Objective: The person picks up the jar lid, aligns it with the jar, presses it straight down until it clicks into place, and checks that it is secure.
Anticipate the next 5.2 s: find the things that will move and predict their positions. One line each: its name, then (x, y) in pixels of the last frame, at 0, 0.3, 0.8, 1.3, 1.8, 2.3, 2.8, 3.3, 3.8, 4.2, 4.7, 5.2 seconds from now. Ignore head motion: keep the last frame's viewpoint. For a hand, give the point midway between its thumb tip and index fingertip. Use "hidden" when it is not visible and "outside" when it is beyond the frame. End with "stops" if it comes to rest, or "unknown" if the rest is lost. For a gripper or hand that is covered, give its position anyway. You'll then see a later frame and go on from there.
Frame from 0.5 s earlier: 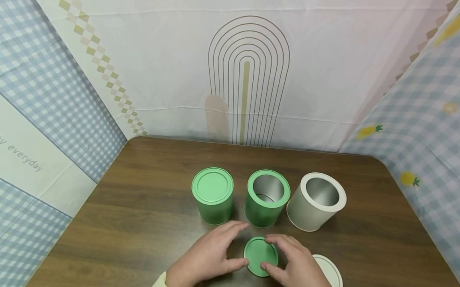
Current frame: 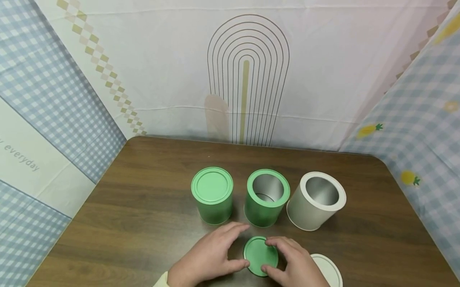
left hand: (250, 243) (251, 245) (253, 249) (253, 251) (252, 254) (254, 255) (254, 254) (251, 252) stops

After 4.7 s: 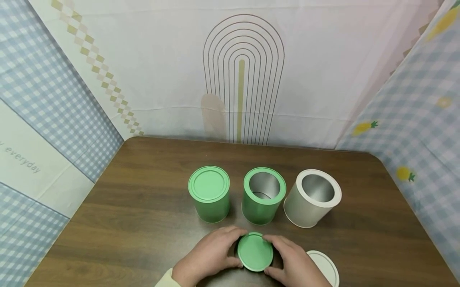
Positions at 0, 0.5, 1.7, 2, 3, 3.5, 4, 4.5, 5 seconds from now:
green jar lid: (255, 252) (257, 251) (257, 244) (258, 243) (261, 238) (262, 236) (262, 232) (262, 228) (263, 225)
left hand: (247, 248) (248, 247) (248, 242) (248, 239) (251, 235) (251, 234) (251, 231) (251, 227) (251, 224)
right hand: (264, 252) (266, 251) (269, 246) (269, 245) (274, 240) (276, 239) (277, 236) (279, 233) (278, 230)

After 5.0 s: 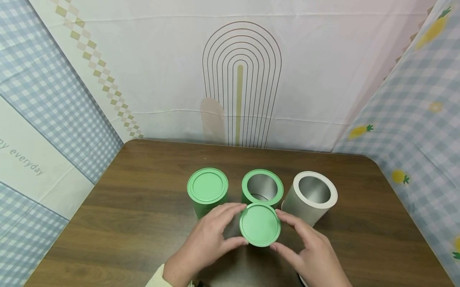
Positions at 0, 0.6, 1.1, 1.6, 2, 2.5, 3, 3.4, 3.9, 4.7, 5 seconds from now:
green jar lid: (260, 225) (260, 219) (261, 217) (261, 214) (260, 210) (260, 207) (260, 205) (261, 201) (263, 194) (263, 187) (262, 187)
left hand: (249, 224) (250, 219) (251, 216) (252, 214) (251, 211) (251, 208) (250, 206) (252, 202) (254, 196) (255, 190) (255, 188)
right hand: (275, 230) (276, 224) (276, 221) (276, 218) (275, 215) (275, 211) (274, 210) (275, 207) (277, 199) (277, 193) (276, 191)

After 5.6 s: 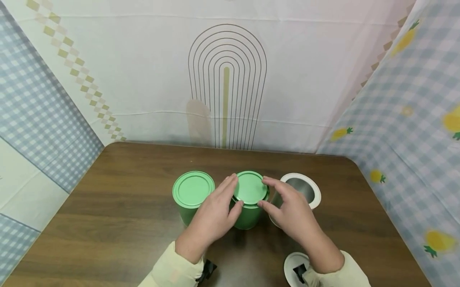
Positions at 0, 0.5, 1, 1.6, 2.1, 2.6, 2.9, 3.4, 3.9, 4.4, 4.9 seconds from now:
left hand: (242, 189) (242, 189) (242, 189) (242, 189) (243, 191) (243, 192) (243, 191) (242, 189) (246, 194) (249, 201) (261, 214)
right hand: (263, 191) (261, 191) (261, 192) (259, 193) (259, 190) (258, 190) (259, 189) (261, 191) (263, 196) (267, 204) (273, 213)

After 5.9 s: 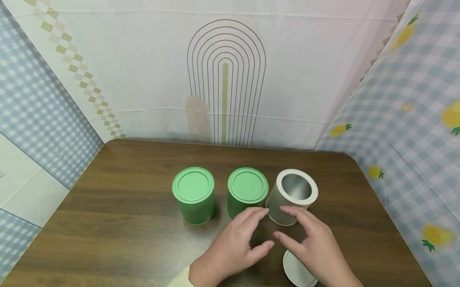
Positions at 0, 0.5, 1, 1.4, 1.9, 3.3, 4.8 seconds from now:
left hand: (272, 226) (275, 230) (279, 236) (282, 240) (285, 246) (287, 256) (286, 263)
right hand: (278, 221) (281, 227) (284, 234) (291, 239) (297, 245) (302, 257) (309, 269)

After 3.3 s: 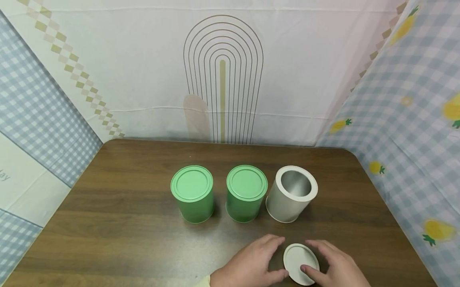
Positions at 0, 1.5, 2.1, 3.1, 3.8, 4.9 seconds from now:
white jar lid: (301, 265) (301, 265) (300, 263) (298, 263) (298, 261) (297, 256)
left hand: (287, 254) (286, 261) (287, 263) (289, 267) (288, 262) (289, 256)
right hand: (303, 255) (310, 267) (309, 270) (308, 268) (308, 266) (308, 261)

